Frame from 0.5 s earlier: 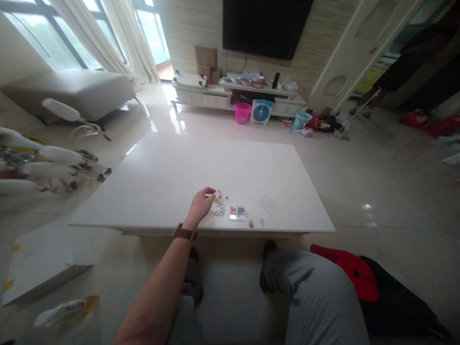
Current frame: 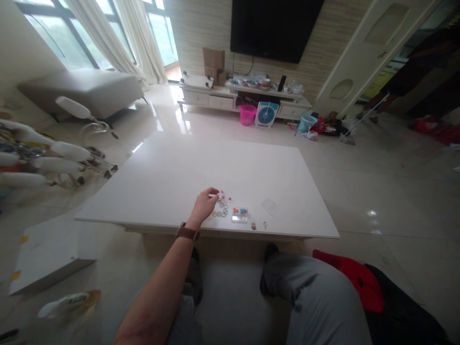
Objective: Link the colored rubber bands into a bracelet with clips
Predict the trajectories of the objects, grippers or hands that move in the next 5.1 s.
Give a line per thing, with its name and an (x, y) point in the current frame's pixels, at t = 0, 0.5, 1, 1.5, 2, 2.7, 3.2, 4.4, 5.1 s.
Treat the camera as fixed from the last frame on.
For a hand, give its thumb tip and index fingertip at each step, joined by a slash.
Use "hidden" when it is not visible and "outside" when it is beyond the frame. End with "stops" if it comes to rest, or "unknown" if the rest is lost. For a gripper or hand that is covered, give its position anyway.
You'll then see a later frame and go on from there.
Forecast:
gold ring: hidden hidden hidden (219, 201) (231, 200) (240, 205) (241, 206) stops
left hand: (217, 196)/(220, 195) (216, 199)/(218, 198) (220, 200)/(221, 200) (218, 202)/(219, 201) (234, 201)/(230, 199) (240, 205)/(236, 202) (243, 205)/(239, 203) stops

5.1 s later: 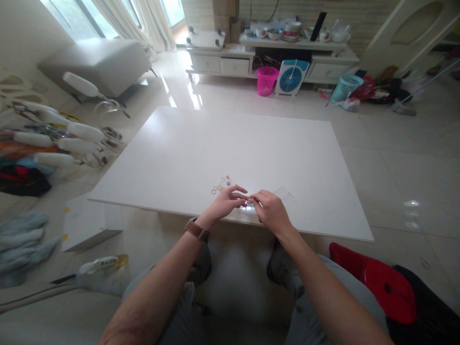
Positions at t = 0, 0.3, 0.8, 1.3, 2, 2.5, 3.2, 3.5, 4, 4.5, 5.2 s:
bright pink ring: (236, 185) (236, 185) (236, 185) (237, 186) (240, 189) (250, 191) (247, 195) (248, 194) (250, 195) (248, 192) (245, 196)
left hand: (249, 202)/(247, 195) (246, 199)/(245, 194) (226, 189)/(226, 187) (203, 183)/(205, 181) (224, 193)/(225, 191) (250, 196)/(251, 190) (246, 197)/(246, 198) (247, 195)/(247, 195) (250, 198)/(250, 196) (247, 195)/(248, 193) (226, 191)/(231, 187)
right hand: (252, 200)/(248, 202) (254, 199)/(250, 202) (245, 199)/(243, 201) (233, 195)/(233, 186) (241, 193)/(238, 191) (248, 193)/(249, 191) (246, 198)/(246, 196) (247, 195)/(247, 194) (251, 196)/(249, 195) (249, 192)/(247, 191) (245, 198)/(243, 197)

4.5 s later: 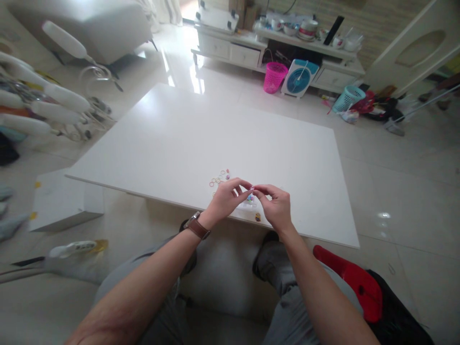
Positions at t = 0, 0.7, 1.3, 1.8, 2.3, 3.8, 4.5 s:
left hand: (251, 191)/(252, 190) (228, 185)/(233, 181) (221, 184)/(224, 182) (228, 189)/(231, 185) (225, 183)/(228, 180) (230, 188)/(235, 179) (233, 190)/(238, 190)
right hand: (254, 189)/(251, 187) (245, 195)/(243, 193) (245, 201)/(241, 200) (258, 208)/(254, 206) stops

